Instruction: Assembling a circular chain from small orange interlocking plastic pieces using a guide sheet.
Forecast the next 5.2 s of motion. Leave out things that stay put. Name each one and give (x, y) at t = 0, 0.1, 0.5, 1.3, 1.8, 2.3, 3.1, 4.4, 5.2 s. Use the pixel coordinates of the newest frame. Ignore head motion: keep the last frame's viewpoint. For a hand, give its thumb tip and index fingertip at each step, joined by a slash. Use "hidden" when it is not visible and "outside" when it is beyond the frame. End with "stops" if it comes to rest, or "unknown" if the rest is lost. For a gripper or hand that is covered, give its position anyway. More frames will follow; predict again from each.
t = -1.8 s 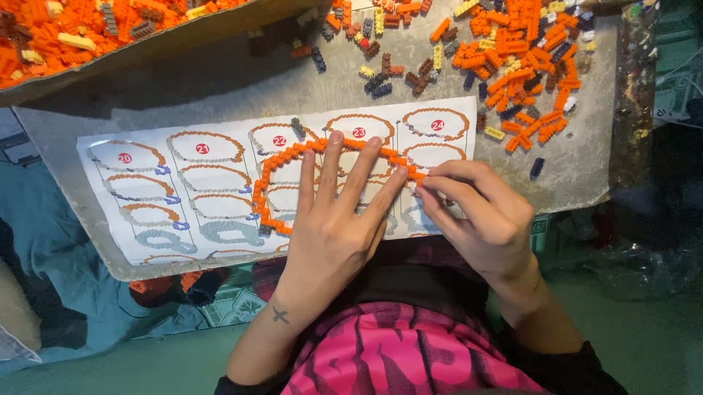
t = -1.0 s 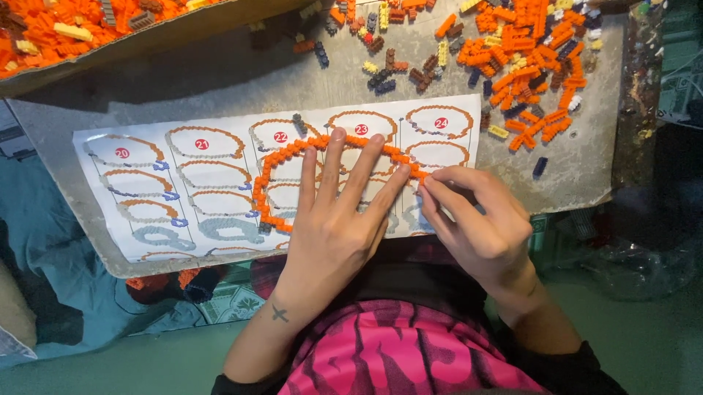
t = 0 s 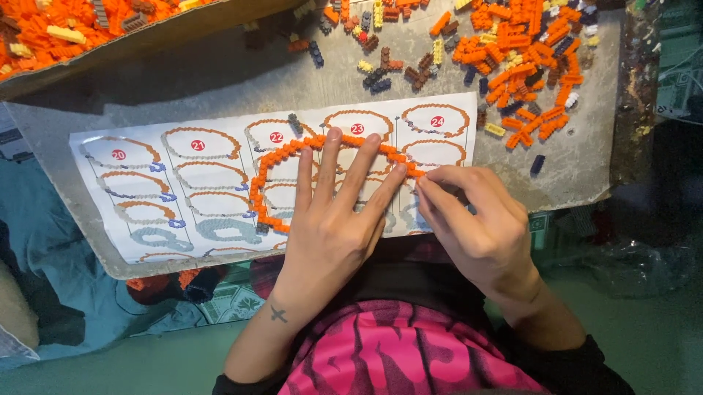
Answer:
curved orange brick chain: (312, 144) (311, 144) (312, 144) (312, 143) (314, 144) (384, 165) (383, 228) (390, 229) (409, 242)
small orange brick: (420, 176) (420, 175) (421, 176) (420, 175) (421, 176) (436, 183) (431, 212) (421, 212) (442, 225)
left hand: (390, 194)/(408, 161) (392, 193)/(408, 162) (390, 195)/(407, 162) (389, 192)/(408, 162) (395, 191)/(408, 163) (387, 161)/(406, 152) (406, 239)/(425, 213) (408, 233)/(426, 208) (432, 246)/(440, 223)
right hand: (422, 184)/(425, 180) (423, 184)/(425, 181) (424, 183)/(429, 183) (425, 179)/(427, 178) (424, 183)/(427, 185) (435, 185)/(442, 185) (431, 223)/(440, 210) (423, 219)/(432, 212) (439, 234)/(452, 219)

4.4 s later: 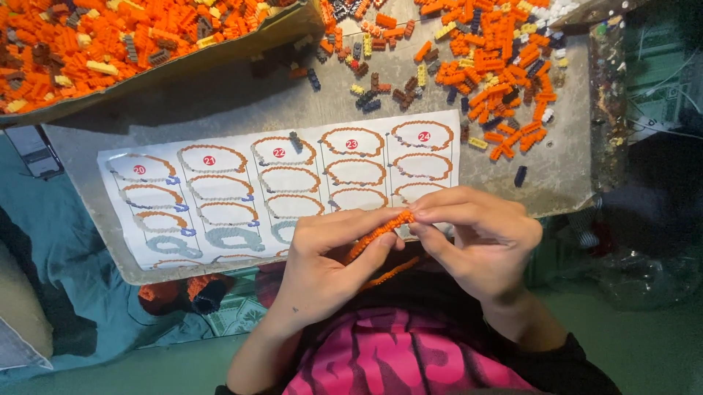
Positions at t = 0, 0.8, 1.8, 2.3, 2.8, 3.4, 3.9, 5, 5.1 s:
curved orange brick chain: (379, 233) (397, 245) (405, 259) (325, 175) (321, 159) (321, 158) (312, 161) (315, 141) (315, 140)
small orange brick: (409, 217) (429, 230) hidden hidden hidden hidden hidden hidden hidden
left hand: (394, 235)/(410, 213) (418, 249)/(425, 227) (334, 271)/(340, 245) (289, 177)/(297, 166) (290, 168)/(296, 157) (291, 154)/(294, 131) (272, 208)/(258, 180) (257, 179)/(248, 155) (259, 177)/(252, 157)
right hand: (411, 224)/(418, 218) (426, 238)/(437, 224) (498, 269)/(504, 260) (409, 220)/(414, 211) (411, 203)/(416, 194) (406, 203)/(412, 197) (407, 202)/(417, 198) (497, 130)/(504, 119) (490, 123)/(500, 111)

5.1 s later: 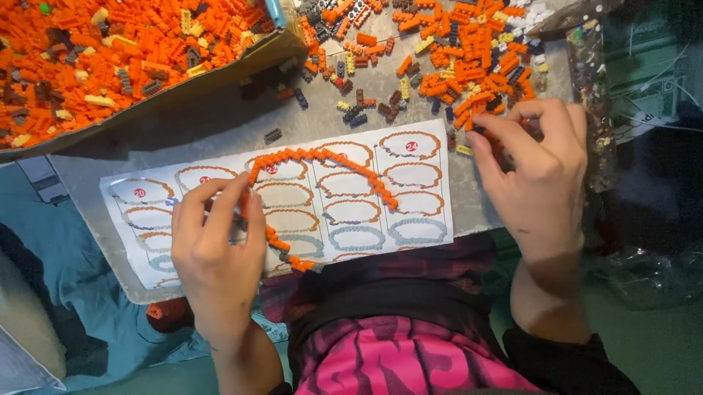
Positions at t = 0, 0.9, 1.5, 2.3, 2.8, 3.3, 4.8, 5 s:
small orange brick: (469, 125) (432, 167) (406, 196) (390, 200) (389, 195) hidden hidden hidden
left hand: (249, 193)/(241, 174) (391, 231)/(398, 203) (384, 225)/(389, 193) stops
right hand: (472, 129)/(480, 117) (416, 197)/(416, 183) (406, 201)/(411, 197) (394, 205)/(395, 204) (393, 203)/(393, 204) (473, 98)/(472, 71) (437, 72)/(439, 72) (449, 90)/(450, 92)

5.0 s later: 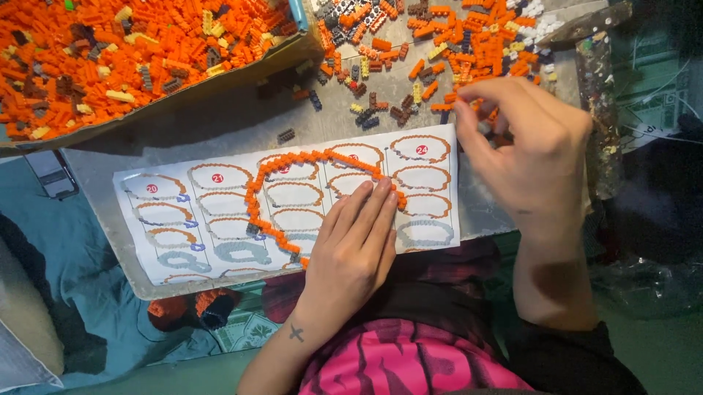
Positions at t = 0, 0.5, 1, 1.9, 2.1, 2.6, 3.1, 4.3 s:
small orange brick: (451, 98) hidden hidden (405, 214) (404, 214) (401, 207) hidden hidden
right hand: (461, 97)/(462, 99) (444, 196)/(443, 183) (421, 204)/(421, 195) (406, 217)/(411, 215) (406, 217)/(411, 216) (406, 215)/(407, 215) (445, 87)/(452, 81) (431, 201)/(429, 190)

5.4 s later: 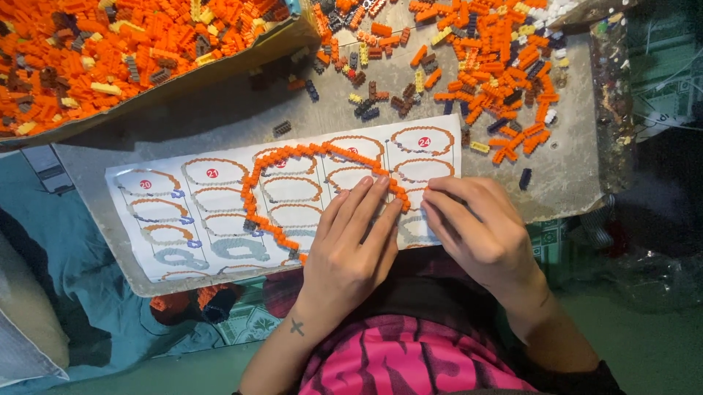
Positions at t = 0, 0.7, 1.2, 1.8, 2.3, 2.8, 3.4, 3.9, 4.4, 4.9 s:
right hand: (425, 199)/(428, 192) (409, 218)/(414, 217) (409, 216)/(413, 215) (407, 216)/(410, 218) (446, 80)/(451, 80) (437, 170)/(437, 178) (418, 222)/(421, 216) stops

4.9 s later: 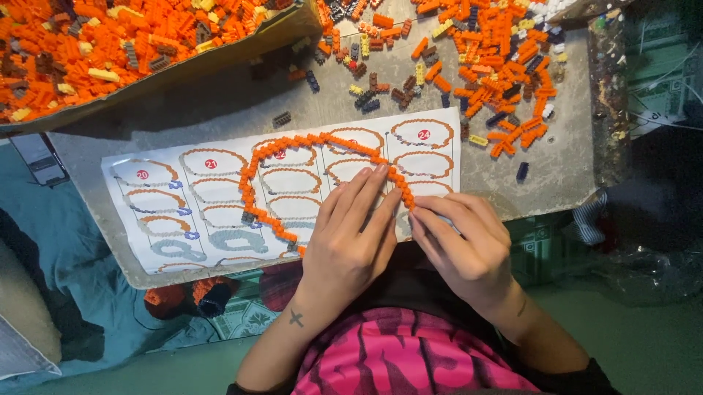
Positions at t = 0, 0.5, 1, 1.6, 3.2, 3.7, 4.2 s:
left hand: (390, 214)/(398, 190) (391, 215)/(398, 190) (391, 215)/(398, 190) (390, 215)/(397, 190) (432, 345)/(440, 348) unknown
right hand: (416, 212)/(418, 210) (415, 212)/(412, 213) (412, 209)/(413, 214) (413, 209)/(409, 210) (400, 157)/(397, 144) (413, 152)/(394, 139) (425, 160)/(403, 167)

